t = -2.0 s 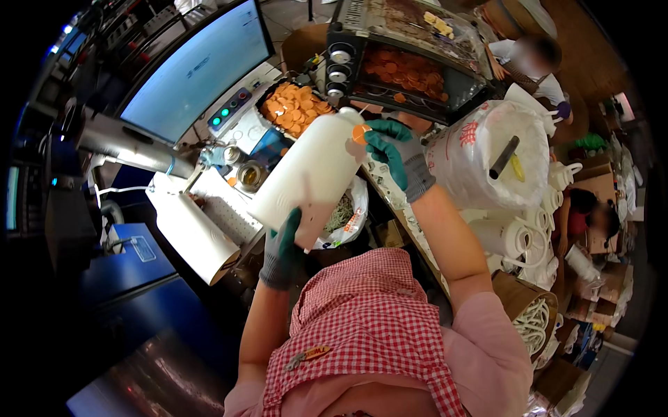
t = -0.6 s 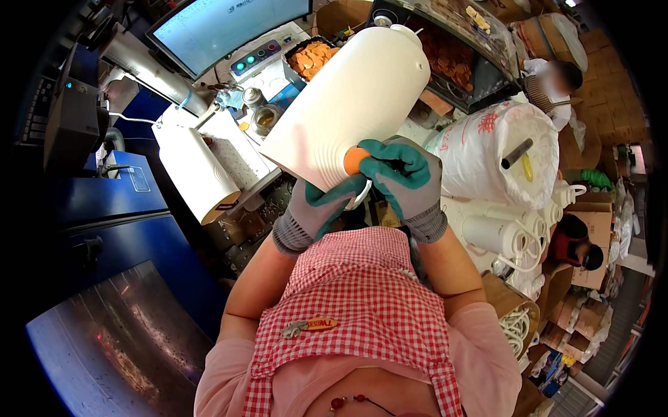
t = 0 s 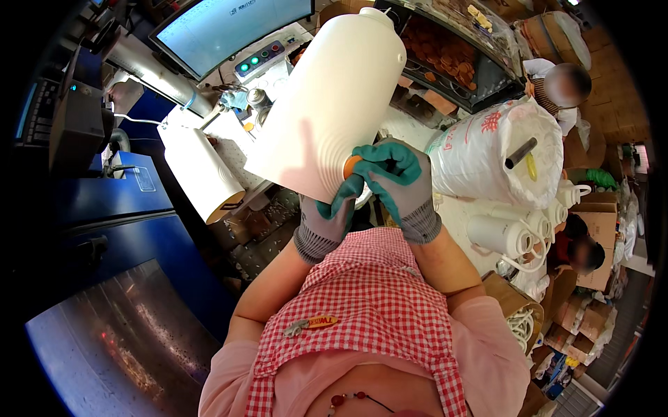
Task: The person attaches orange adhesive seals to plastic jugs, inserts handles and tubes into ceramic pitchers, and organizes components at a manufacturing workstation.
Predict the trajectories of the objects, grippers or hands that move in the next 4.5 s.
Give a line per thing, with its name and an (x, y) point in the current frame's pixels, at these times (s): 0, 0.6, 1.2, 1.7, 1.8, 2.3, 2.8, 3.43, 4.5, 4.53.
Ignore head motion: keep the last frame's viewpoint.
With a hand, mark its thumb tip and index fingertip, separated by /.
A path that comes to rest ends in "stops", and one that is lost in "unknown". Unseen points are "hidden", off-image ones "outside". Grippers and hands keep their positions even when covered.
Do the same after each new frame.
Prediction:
white plastic jug: (332, 106) (324, 115) (298, 118) (312, 139) (304, 142) (289, 177) (314, 181) (369, 189) (397, 189) (396, 190)
round orange seal: (353, 167) (328, 171) (315, 173) (305, 174) (304, 176) (296, 196) (318, 207) (326, 229) (352, 239) (350, 240)
yellow-handled knife: (531, 165) (531, 165) (531, 165) (531, 165) (531, 165) (531, 165) (528, 162) (525, 158) (400, 247) (399, 247)
left hand: (350, 190)/(351, 176) (324, 191)/(317, 169) (309, 184)/(302, 169) (300, 190)/(296, 171) (298, 195)/(294, 173) (287, 200)/(295, 198) (309, 227)/(306, 213) (324, 232)/(321, 206) (346, 249)/(351, 243) (345, 250)/(348, 242)
right hand: (367, 167)/(367, 154) (343, 177)/(350, 163) (317, 171)/(329, 157) (317, 186)/(314, 165) (316, 186)/(313, 166) (311, 205)/(303, 184) (327, 226)/(325, 207) (529, 164)/(533, 161) (403, 257)/(402, 238) (403, 256)/(401, 238)

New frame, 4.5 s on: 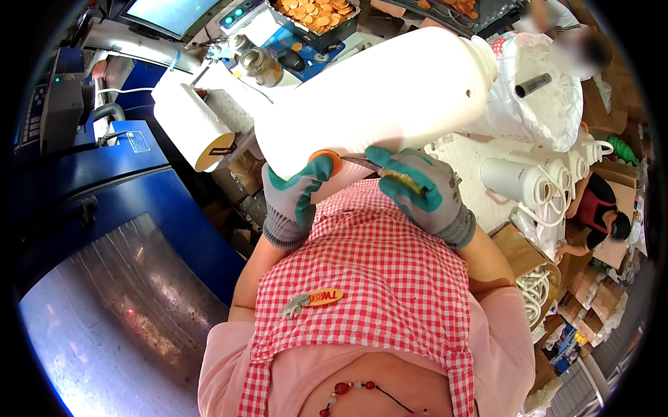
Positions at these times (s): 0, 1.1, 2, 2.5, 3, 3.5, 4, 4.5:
white plastic jug: (376, 104) (440, 156) (241, 138) (244, 133) (205, 125) (168, 132) (174, 127) (179, 119)
white plastic jug: (193, 127) (193, 127) (193, 127) (193, 127) (171, 153) (248, 213) (251, 210) (257, 205)
round orange seal: (326, 164) (332, 184) (309, 190) hidden hidden hidden hidden hidden
yellow-handled knife: (388, 174) (542, 101) stops
left hand: (321, 176)/(322, 165) (323, 175)/(329, 161) (261, 203)/(267, 169) (292, 216)/(282, 206) (202, 207)/(199, 200) (280, 246)/(275, 243) stops
right hand: (388, 181)/(383, 158) (542, 84)/(511, 52) (389, 75)/(382, 49) (354, 155)/(352, 120) (305, 146)/(301, 132) (241, 120)/(227, 98) (249, 125)/(236, 104) (247, 130)/(242, 104)

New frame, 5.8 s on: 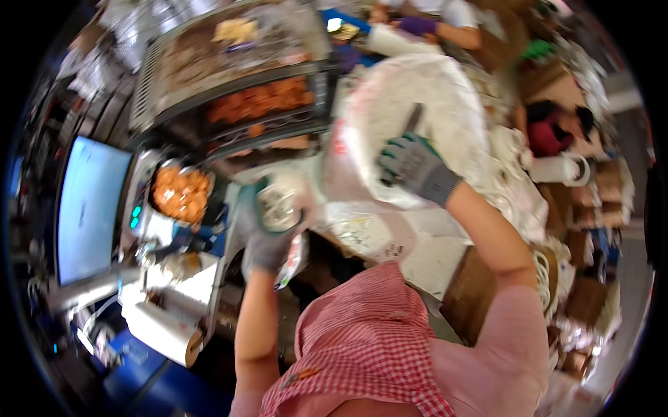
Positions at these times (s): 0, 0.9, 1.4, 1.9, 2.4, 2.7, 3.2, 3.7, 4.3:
white plastic jug: (284, 203) (274, 197) (268, 202) (258, 241) (273, 284) (247, 369) outside outside outside
yellow-handled knife: (411, 154) (411, 154) (411, 154) (411, 154) (430, 120) (451, 169) (366, 282) (286, 363) (312, 346)
dark metal rod: (404, 141) (283, 170) (328, 183) (386, 119) (398, 124) stops
left hand: (298, 213)/(257, 182) (296, 190)/(267, 171) (290, 200)/(260, 182) (265, 249)/(231, 236) (281, 266)/(244, 246) (267, 344)/(262, 305) (267, 399)/(293, 363) (282, 404)/(295, 360) (297, 377)/(304, 340)
right hand: (389, 169)/(389, 166) (300, 143)/(309, 152) (346, 180)/(363, 195) (387, 124)/(396, 108) (425, 135)/(436, 112) (439, 193)/(433, 165) (281, 376)/(270, 371) (290, 366)/(293, 347) (323, 343)/(326, 325)

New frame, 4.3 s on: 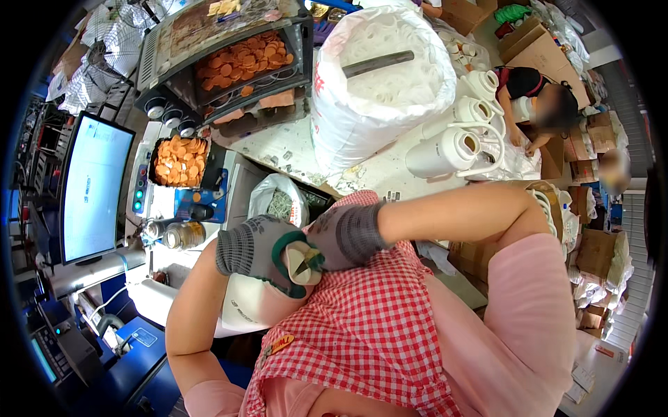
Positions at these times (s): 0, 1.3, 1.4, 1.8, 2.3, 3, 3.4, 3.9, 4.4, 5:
white plastic jug: (261, 297) (319, 218) (314, 229) (304, 282) (326, 290) (519, 306) (547, 312) (550, 342) outside outside
yellow-handled knife: (310, 262) (427, 64) stops
curved white plastic handle: hidden hidden hidden hidden hidden hidden (576, 293) (581, 218) (417, 346) (393, 368)
left hand: (292, 292)/(302, 251) (311, 192)/(294, 176) (303, 208)/(288, 200) (277, 252)/(273, 240) (305, 256)/(307, 245) (503, 260)/(507, 262) (545, 262)/(548, 257) (541, 206)/(535, 210) (375, 287)/(389, 296) (362, 318)/(370, 305)
right hand: (321, 257)/(324, 242) (301, 182)/(294, 165) (298, 201)/(289, 180) (286, 266)/(275, 241) (304, 274)/(314, 260) (515, 319)/(525, 313) (525, 322)/(542, 313) (518, 341)/(542, 319) (453, 369)/(477, 340) (448, 380)/(461, 373)

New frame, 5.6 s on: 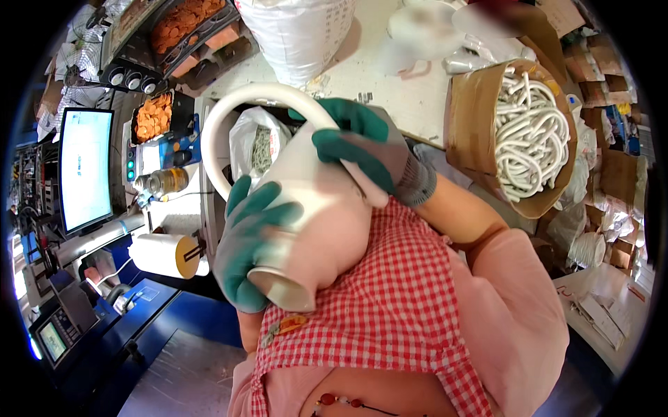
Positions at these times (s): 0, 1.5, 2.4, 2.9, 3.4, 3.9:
white plastic jug: (313, 224) (489, 23) (335, 28) stops
curved white plastic handle: (250, 94) (490, 49) (458, 54) hidden hidden hidden
blue and steel sliding machine door: (172, 365) hidden outside outside outside outside
left hand: (258, 250)/(275, 224) (346, 110)/(347, 99) (98, 363)/(111, 376) (141, 398)/(144, 397) outside outside
right hand: (318, 144)/(307, 121) (453, 89)/(449, 89) (336, 135)/(333, 138) (240, 211)/(244, 213) (255, 376)/(258, 375) outside

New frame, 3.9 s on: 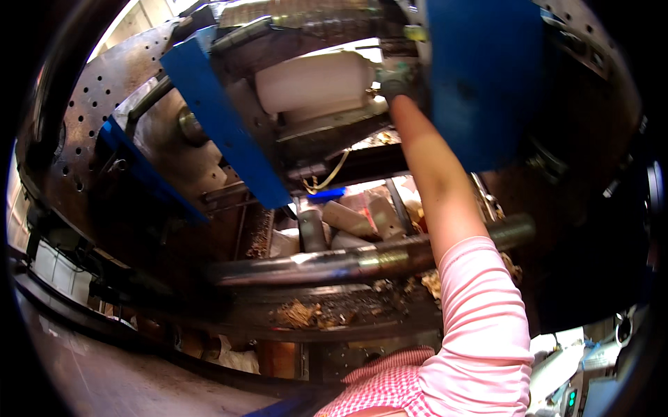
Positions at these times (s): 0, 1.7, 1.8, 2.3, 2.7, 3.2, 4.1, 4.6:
blue and steel sliding machine door: (115, 365) hidden hidden hidden (514, 272) stops
left hand: outside/(261, 414) (592, 373)/(590, 369) (604, 350)/(601, 343) (623, 274)/(626, 261) outside unknown

